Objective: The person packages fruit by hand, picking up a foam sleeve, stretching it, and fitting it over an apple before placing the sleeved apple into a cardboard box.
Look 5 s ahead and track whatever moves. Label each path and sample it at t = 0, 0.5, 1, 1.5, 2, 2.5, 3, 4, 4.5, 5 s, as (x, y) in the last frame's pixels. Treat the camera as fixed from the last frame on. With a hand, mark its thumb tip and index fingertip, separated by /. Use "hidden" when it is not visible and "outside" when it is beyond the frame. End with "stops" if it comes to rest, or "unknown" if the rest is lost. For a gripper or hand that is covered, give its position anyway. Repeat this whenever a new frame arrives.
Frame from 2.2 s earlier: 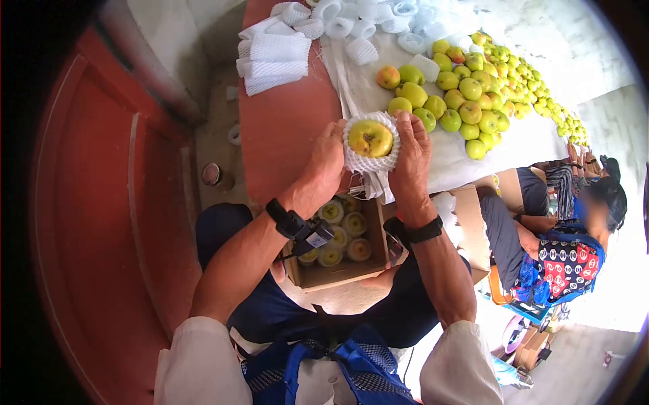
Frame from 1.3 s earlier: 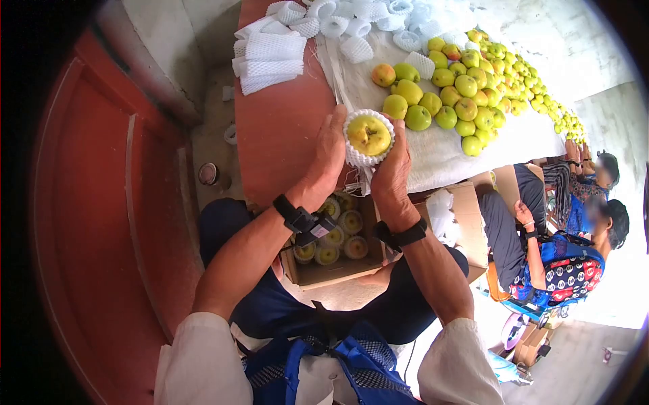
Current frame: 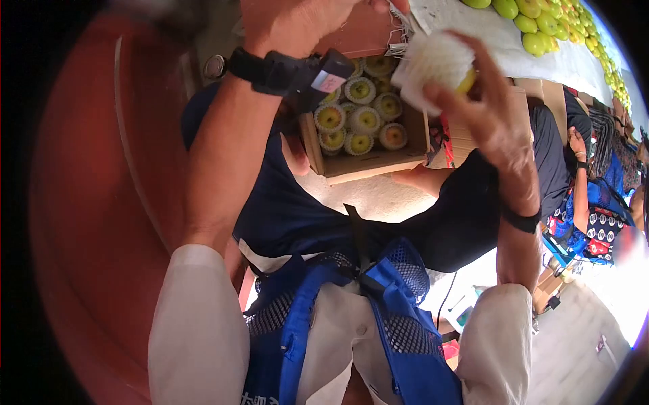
yellow apple in white foam sleeve: (438, 71) (378, 112) (350, 134) (334, 147) stops

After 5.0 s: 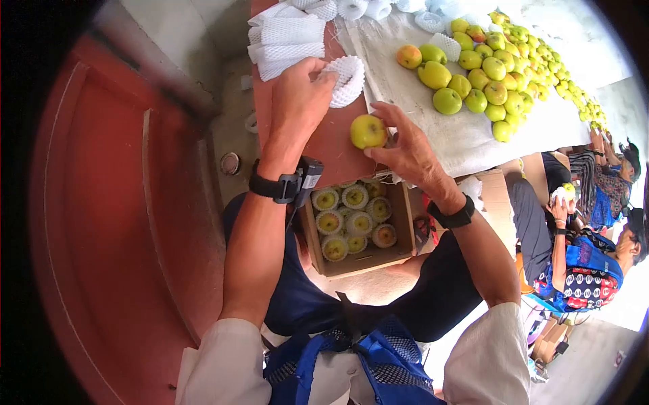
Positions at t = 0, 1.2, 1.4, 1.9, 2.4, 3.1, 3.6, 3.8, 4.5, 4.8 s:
white foam net sleeve: (344, 81) (389, 99) (391, 103) (391, 123) (388, 133) (369, 143) (359, 143) (357, 146) (378, 122) (379, 116)
yellow-green apple with red blush: (368, 132) (356, 144) (356, 144) (356, 144) (356, 144) (356, 144) (356, 144) (355, 145) (378, 121) (379, 114)
left hand: (337, 74)/(327, 72) (370, 90)/(373, 86) (365, 76)/(380, 81) (358, 82)/(381, 93) (359, 95)/(377, 104) (349, 110)/(361, 119) (342, 120)/(339, 131) (338, 120)/(330, 126) (347, 91)/(356, 103) (347, 85)/(353, 104)
right hand: (372, 150)/(378, 107) (424, 96)/(399, 84) (421, 93)/(394, 83) (415, 104)/(395, 103) (413, 106)/(384, 107) (388, 123)/(376, 129) (374, 125)/(372, 128) (375, 126)/(377, 129) (404, 95)/(396, 99) (407, 87)/(397, 92)

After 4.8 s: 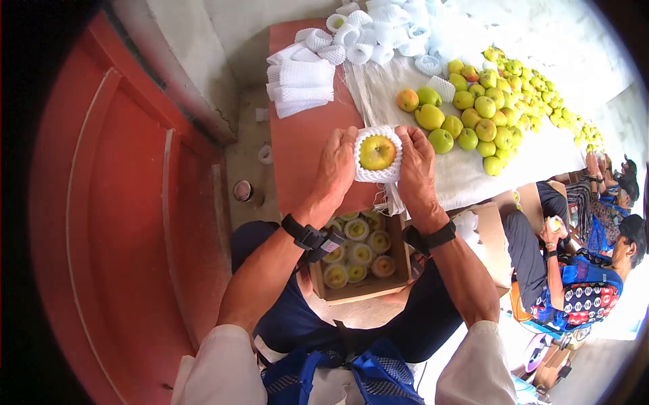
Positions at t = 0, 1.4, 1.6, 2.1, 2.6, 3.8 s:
white foam net sleeve: (377, 155) (389, 149) (392, 149) (394, 151) (384, 149) (400, 156)
yellow-green apple with red blush: (377, 153) (389, 146) (392, 146) (394, 147) (385, 146) (402, 154)
left hand: (352, 128)/(357, 144) (357, 125)/(372, 132) (360, 123)/(372, 131) (364, 127)/(380, 129) (359, 121)/(376, 125) (392, 139)/(399, 146)
right hand: (401, 130)/(393, 134) (428, 121)/(403, 125) (427, 122)/(400, 123) (425, 127)/(396, 123) (417, 129)/(396, 132) (432, 135)/(404, 140)

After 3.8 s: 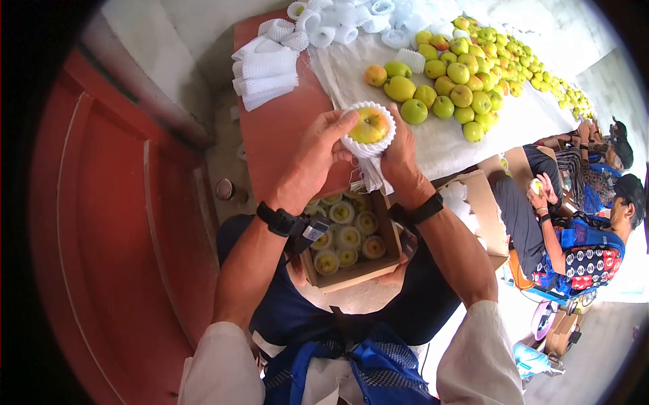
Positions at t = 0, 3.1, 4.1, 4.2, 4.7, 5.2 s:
white foam net sleeve: (367, 130) hidden (352, 255) stops
yellow-green apple with red blush: (368, 127) hidden (352, 255) stops

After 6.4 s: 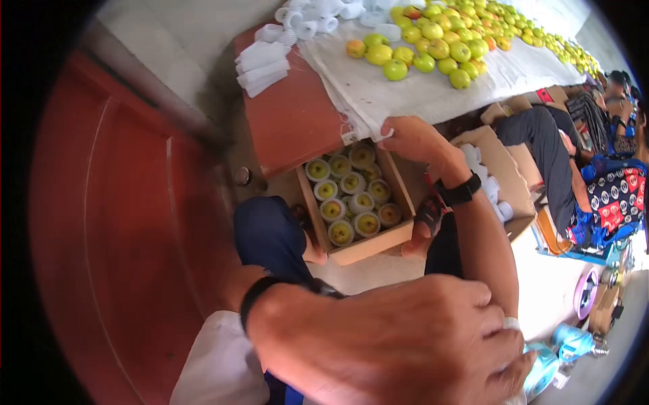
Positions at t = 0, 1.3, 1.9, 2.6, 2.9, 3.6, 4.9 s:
bunch of white foam sleeves: (319, 15) (319, 15) (303, 12) (308, 23) (303, 29) (304, 24) (306, 18)
left hand: (467, 378)/(490, 362) (321, 70)/(331, 72) (313, 70)/(319, 69) (306, 62)/(313, 63) (294, 63)/(298, 64) (276, 54)/(275, 55) (291, 61)/(274, 38)
right hand: (382, 144)/(387, 133) (330, 32)/(339, 17) (299, 28)/(286, 1) (304, 25)/(305, 13) (306, 36)/(315, 22) (307, 34)/(318, 18) (363, 10)/(359, 2)

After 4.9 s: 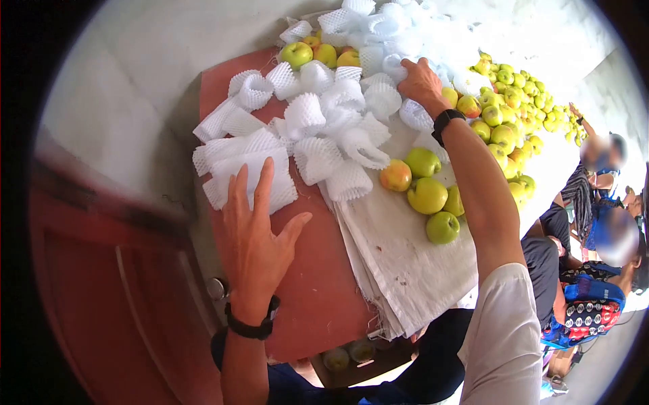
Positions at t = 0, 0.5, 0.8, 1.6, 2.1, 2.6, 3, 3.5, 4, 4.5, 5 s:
bunch of white foam sleeves: (338, 119) (323, 111) (311, 133) (353, 173) stops
white foam net sleeve: hidden (405, 217) (422, 269) (422, 269) (348, 264) (406, 286) (426, 302) (421, 377) (424, 402) outside outside
white foam net sleeve: (348, 182) (360, 211) (376, 233) (376, 233) (327, 241) (305, 254) (305, 281) (303, 351) stops
white foam net sleeve: hidden hidden hidden (317, 242) (300, 247) (296, 238) stops
left hand: (301, 217)/(269, 162) (294, 218)/(263, 165) (288, 220)/(261, 171) (301, 257)/(304, 225) (335, 293)/(313, 252) (320, 295)/(298, 260) (318, 312)/(297, 279) (389, 380)/(404, 351) (396, 404)/(407, 385) outside/(385, 390) outside/(376, 398)
right hand: (405, 83)/(400, 64) (372, 126)/(361, 101) (377, 127)/(357, 82) (437, 267)/(446, 245) (360, 277)/(367, 262) (425, 289)/(414, 286) (441, 298)/(439, 302) (439, 362)/(411, 344) (432, 390)/(412, 371) (438, 388)/(418, 384) (439, 386)/(409, 386)

